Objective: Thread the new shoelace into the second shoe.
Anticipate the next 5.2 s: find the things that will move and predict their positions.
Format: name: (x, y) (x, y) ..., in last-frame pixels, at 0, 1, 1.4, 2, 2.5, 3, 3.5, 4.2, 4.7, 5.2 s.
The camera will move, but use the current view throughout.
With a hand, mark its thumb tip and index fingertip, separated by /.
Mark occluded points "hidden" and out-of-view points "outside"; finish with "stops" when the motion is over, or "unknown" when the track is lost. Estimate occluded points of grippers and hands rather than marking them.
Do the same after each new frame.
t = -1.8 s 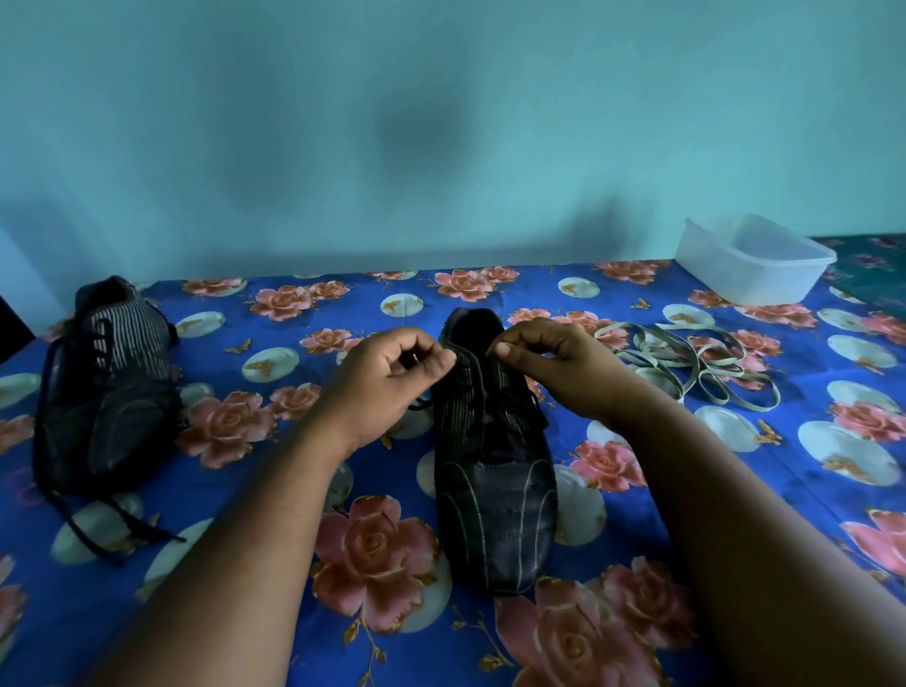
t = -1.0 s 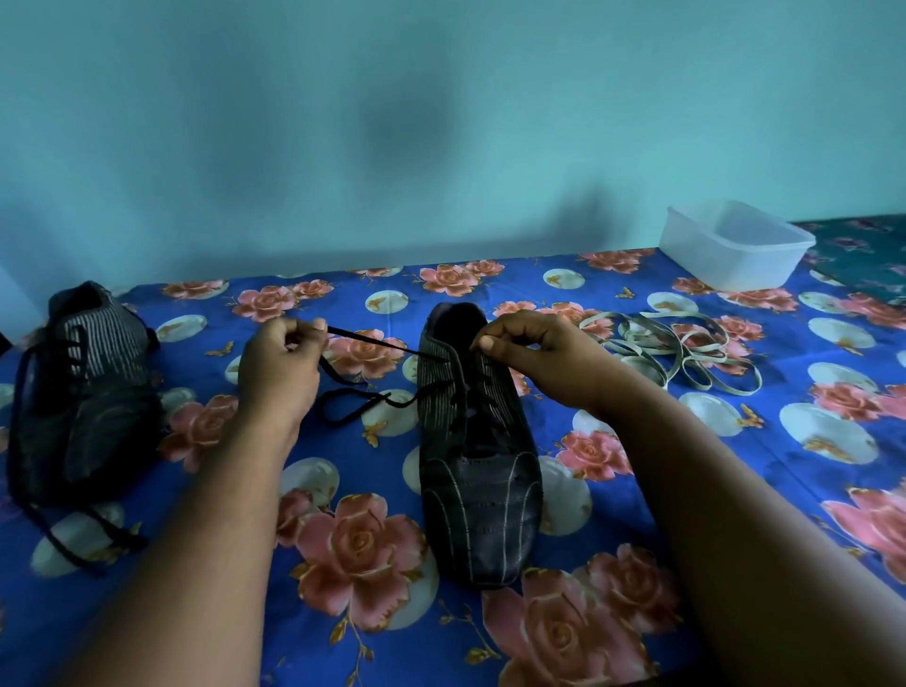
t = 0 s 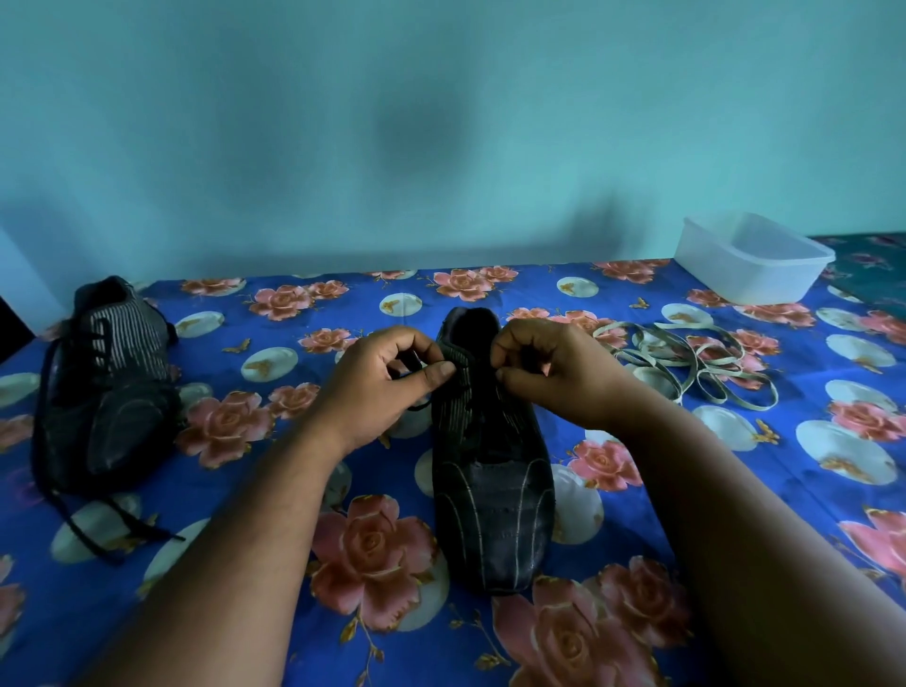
black shoelace: (474, 382) (464, 373) (464, 372) (468, 373) (466, 371) (462, 374) (461, 371) (411, 358) (416, 385) (452, 388)
left hand: (451, 365)/(441, 364) (445, 363)/(448, 366) (449, 369)/(451, 359) (456, 367)/(451, 369) (450, 359)/(448, 362) (441, 361)/(444, 358) (449, 364)/(445, 366) (313, 338)/(320, 329) (341, 371)/(361, 350) (436, 388)/(430, 390)
right hand: (505, 379)/(500, 374) (481, 368)/(476, 369) (476, 368)/(470, 361) (478, 366)/(469, 370) (478, 363)/(470, 367) (473, 367)/(476, 373) (468, 368)/(465, 362) (490, 339)/(480, 362) (497, 332)/(486, 341) (455, 404)/(458, 362)

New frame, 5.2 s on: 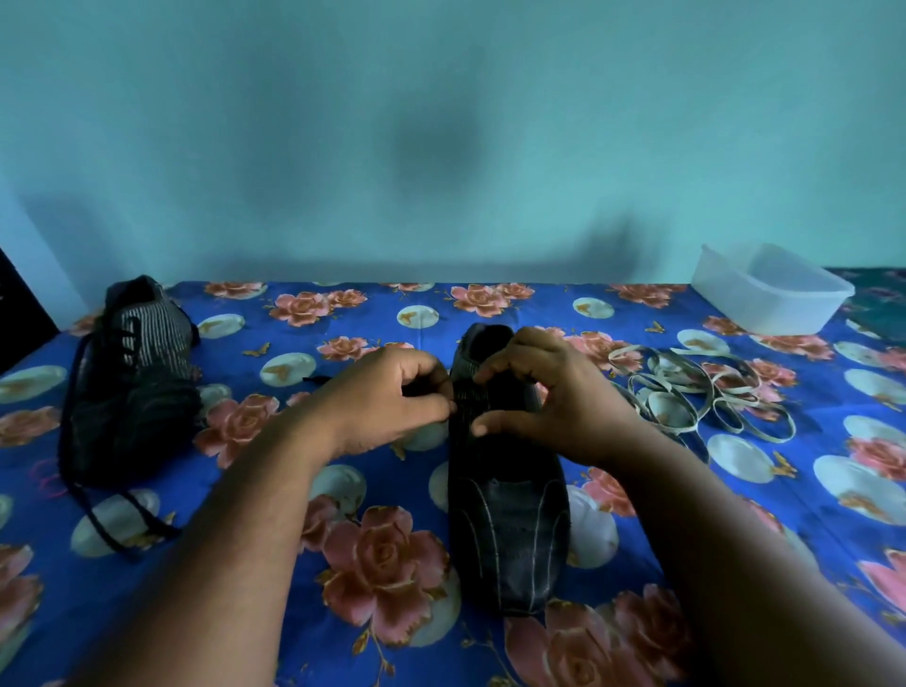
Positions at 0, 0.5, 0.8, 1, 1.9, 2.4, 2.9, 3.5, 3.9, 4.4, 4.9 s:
black shoelace: (471, 404) (504, 364) (552, 328) (576, 333) (597, 383) (537, 385) (529, 382) (523, 385) (477, 400) (515, 390) (523, 388)
left hand: (455, 403)/(449, 405) (498, 395)/(491, 377) (503, 396)/(502, 401) (499, 400)/(499, 406) (482, 355)/(485, 371) (514, 347)/(517, 341) (508, 350)/(513, 329) (496, 343)/(500, 340) (397, 300)/(398, 303) (508, 376)/(505, 380) (508, 387)/(517, 380)
right hand: (474, 421)/(478, 378) (505, 351)/(509, 359) (576, 293)/(584, 309) (629, 279)/(621, 289) (646, 277)/(657, 285) (531, 323)/(530, 334) (520, 349)/(516, 344) (531, 337)/(522, 345) (532, 360)/(515, 351) (536, 379)/(523, 368) (540, 392)/(536, 378)

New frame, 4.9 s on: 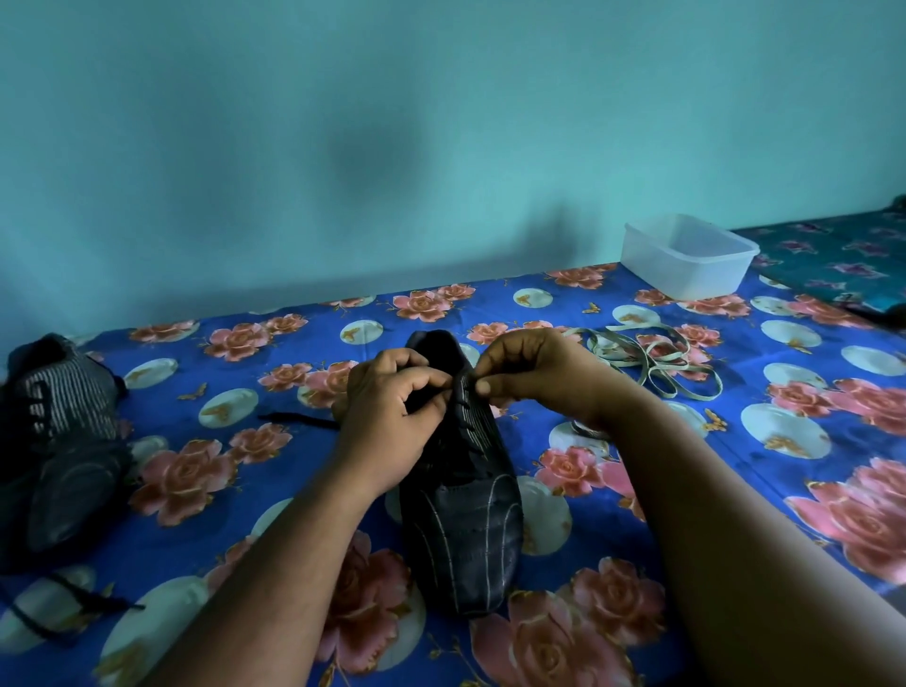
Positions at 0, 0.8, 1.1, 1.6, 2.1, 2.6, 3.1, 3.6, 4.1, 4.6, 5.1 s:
black shoe with striped upper: (459, 479) (442, 468) stops
black shoe with striped upper: (61, 453) (61, 453) (61, 453) (61, 453) (61, 453) (61, 453) (61, 453) (61, 453) (61, 453) (61, 453) (39, 455)
black shoelace: (464, 390) (490, 363) (481, 386) (465, 391) (460, 395) (458, 398) (449, 377) (487, 429) (482, 528) (466, 493) (466, 493)
left hand: (450, 391)/(456, 383) (389, 373)/(397, 368) (398, 392)/(398, 404) (397, 411)/(395, 418) (386, 406)/(383, 414) (386, 383)/(395, 387) (390, 374)/(384, 392) (420, 528)/(435, 543) (496, 642)/(490, 604) (175, 604)/(185, 618) outside
right hand: (481, 390)/(476, 377) (562, 311)/(558, 313) (533, 318)/(541, 311) (497, 360)/(499, 356) (515, 351)/(513, 340) (489, 373)/(495, 375) (484, 374)/(496, 383) (531, 466)/(531, 492) (510, 614)/(508, 647) (266, 569)/(321, 595) outside/(90, 479)

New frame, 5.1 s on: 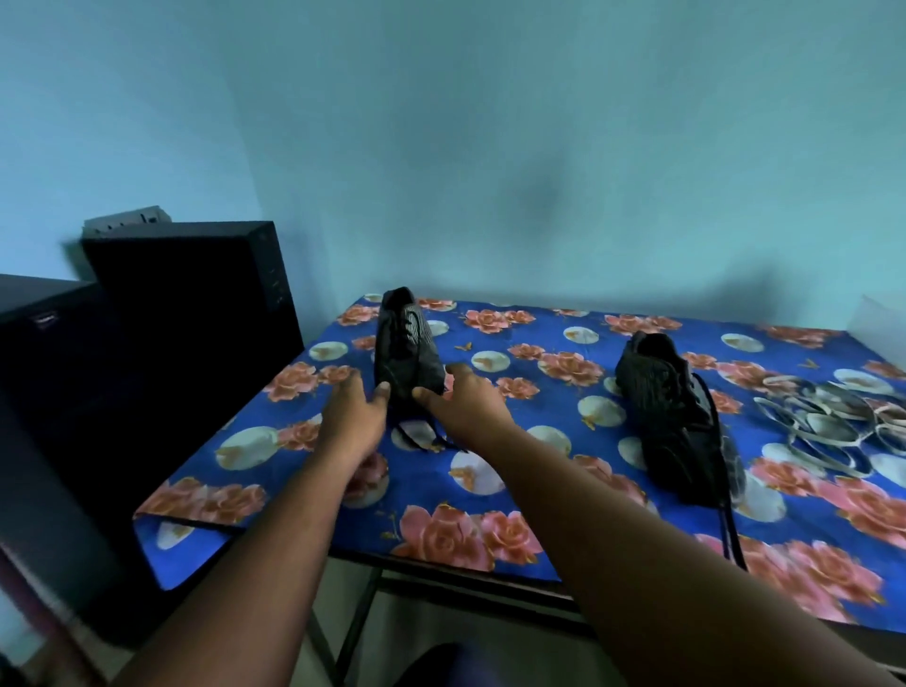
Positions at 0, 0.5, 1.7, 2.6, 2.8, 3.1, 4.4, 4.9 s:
black shoe with striped upper: (406, 354) (430, 370) (596, 398) (604, 403) stops
black shoelace: (411, 425) (437, 363) (604, 434) (613, 459) (614, 460) (618, 460) (593, 383) (590, 357)
left hand: (385, 382)/(360, 374) (420, 381)/(422, 386) (563, 458)/(561, 455) (597, 500)/(614, 508) (603, 490)/(616, 510) (589, 456)/(603, 489) (594, 396)/(592, 414) (581, 364)/(579, 371)
right hand: (415, 389)/(445, 373) (432, 400)/(451, 372) (610, 485)/(629, 469) (614, 512)/(601, 501) (613, 515)/(600, 503) (624, 506)/(613, 514) (606, 381)/(587, 373) (602, 364)/(594, 355)

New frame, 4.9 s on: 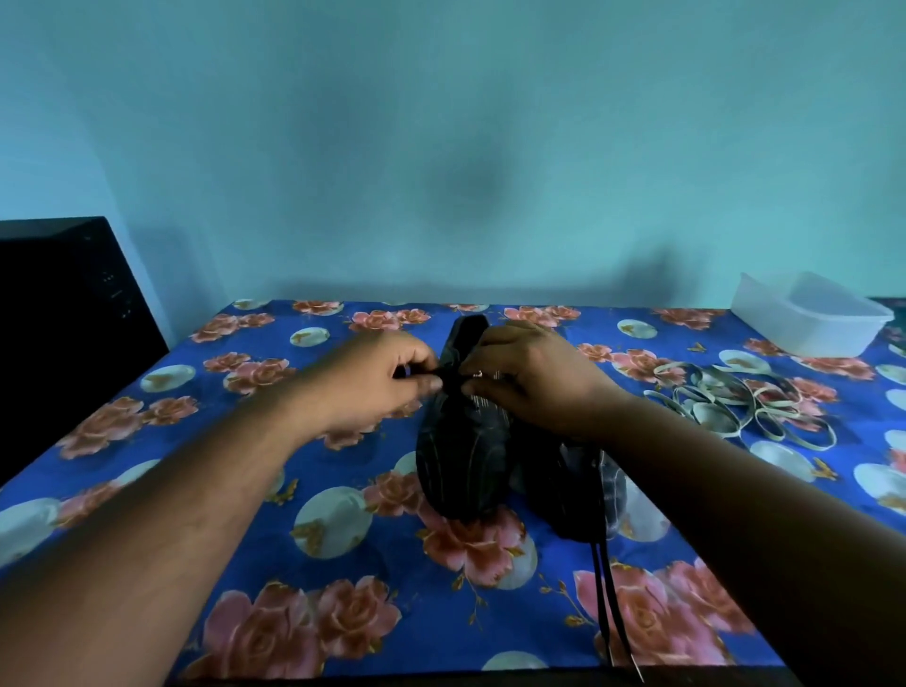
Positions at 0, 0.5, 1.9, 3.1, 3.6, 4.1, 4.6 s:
black shoe with striped upper: (566, 460) (566, 460) (566, 460) (566, 460) (566, 460) (566, 460) (569, 430)
black shoelace: (597, 524) (597, 524) (613, 545) (573, 337) (548, 355) (559, 376) (559, 376)
black shoelace: (447, 374) (472, 330) (466, 376) stops
left hand: (439, 382)/(435, 391) (466, 329)/(459, 338) (556, 485)/(563, 516) (551, 314)/(545, 310) (538, 344)/(520, 342) (503, 416)/(462, 356) (517, 490)/(437, 405)
right hand: (467, 379)/(460, 368) (482, 330)/(481, 336) (586, 542)/(625, 575) (563, 330)/(562, 335) (543, 340)/(552, 354) (585, 411)/(606, 362) (546, 514)/(586, 422)

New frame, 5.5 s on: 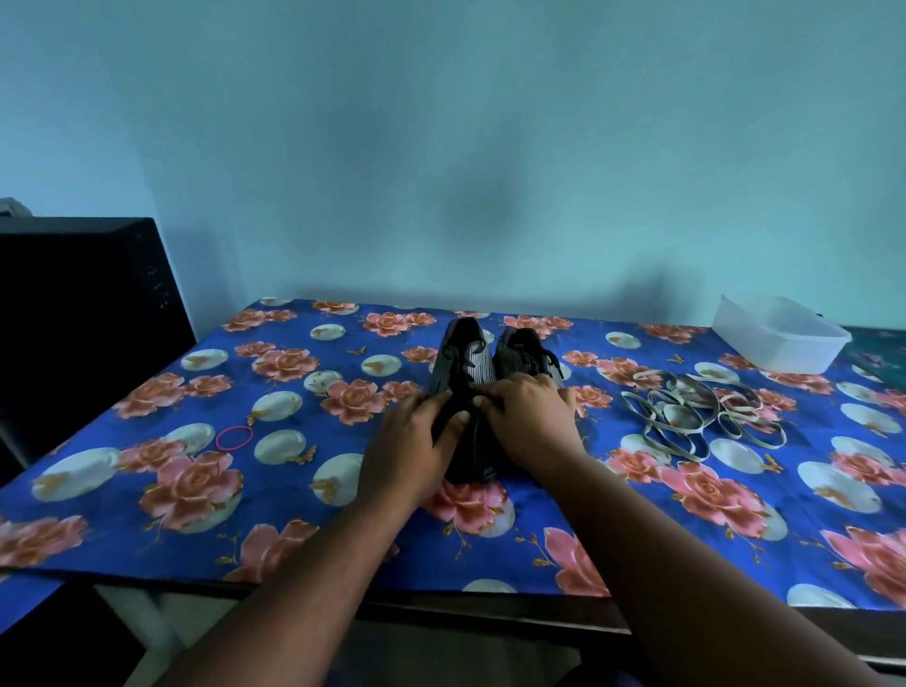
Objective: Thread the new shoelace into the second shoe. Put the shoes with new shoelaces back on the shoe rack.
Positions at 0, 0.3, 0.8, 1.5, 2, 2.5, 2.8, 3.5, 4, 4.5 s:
black shoe with striped upper: (528, 371) (528, 371) (528, 371) (541, 381) (541, 368) (443, 341) (71, 382) outside outside outside
black shoe with striped upper: (464, 397) (462, 402) (466, 398) (478, 374) (473, 365) (362, 342) outside outside outside outside
black shoelace: (535, 357) (535, 357) (535, 357) (535, 357) (543, 353) (438, 327) (70, 366) outside outside outside
black shoelace: (464, 364) (464, 364) (464, 364) (464, 364) (464, 367) (363, 351) outside outside outside outside
left hand: (463, 410)/(447, 390) (448, 384)/(445, 382) (469, 397)/(442, 378) (503, 465)/(437, 390) (508, 468)/(435, 395) (439, 426)/(330, 400) (80, 533)/outside outside outside outside
right hand: (481, 392)/(477, 384) (479, 378)/(482, 374) (498, 387)/(509, 370) (530, 458)/(570, 401) (515, 474)/(582, 412) (438, 469)/(492, 390) (80, 572)/(212, 431) outside outside outside

